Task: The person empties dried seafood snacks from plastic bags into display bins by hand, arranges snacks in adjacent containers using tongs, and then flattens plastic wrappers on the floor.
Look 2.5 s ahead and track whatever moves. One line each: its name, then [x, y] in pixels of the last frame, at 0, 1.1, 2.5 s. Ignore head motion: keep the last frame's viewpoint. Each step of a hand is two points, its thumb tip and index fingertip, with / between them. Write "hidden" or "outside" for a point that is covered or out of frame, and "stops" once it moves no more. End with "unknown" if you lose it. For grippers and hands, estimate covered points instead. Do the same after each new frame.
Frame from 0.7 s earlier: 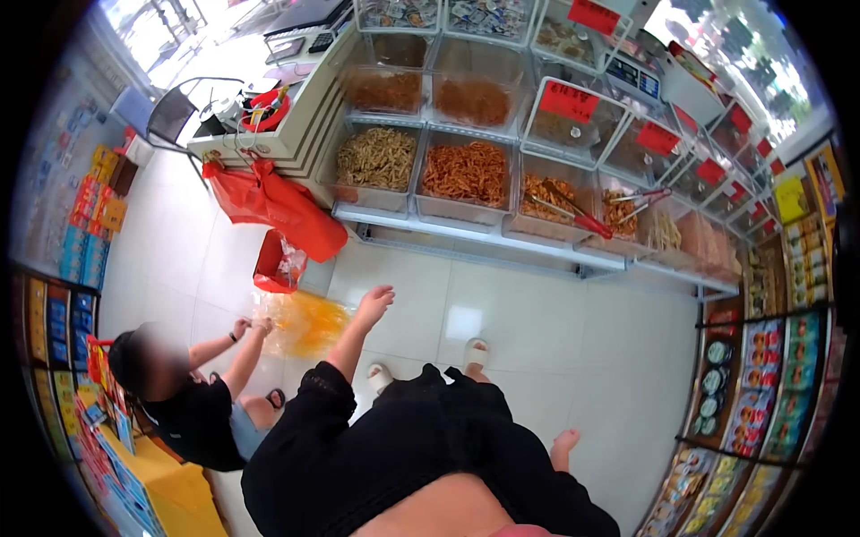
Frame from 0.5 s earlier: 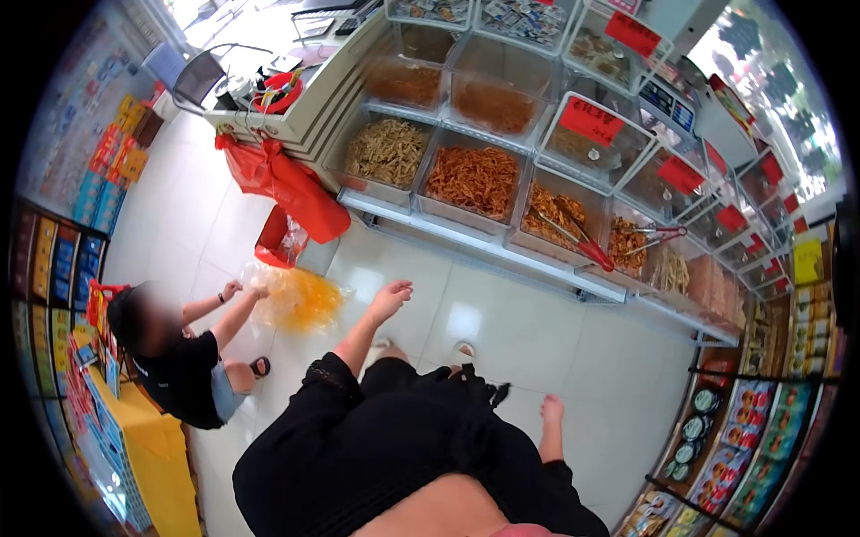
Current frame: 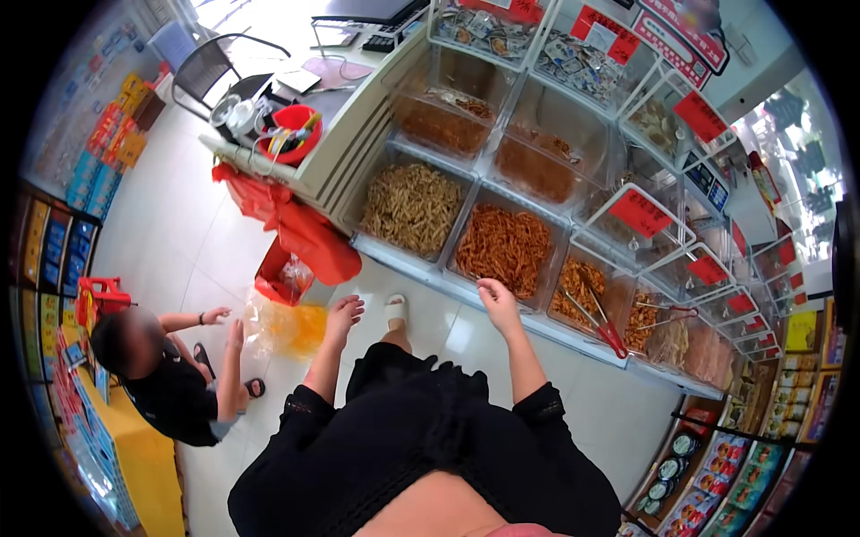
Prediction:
left hand: [353, 302]/[358, 297] [315, 266]/[318, 266] [235, 533]/[236, 528]
right hand: [481, 289]/[481, 283] [490, 64]/[488, 64] [182, 471]/[180, 469]

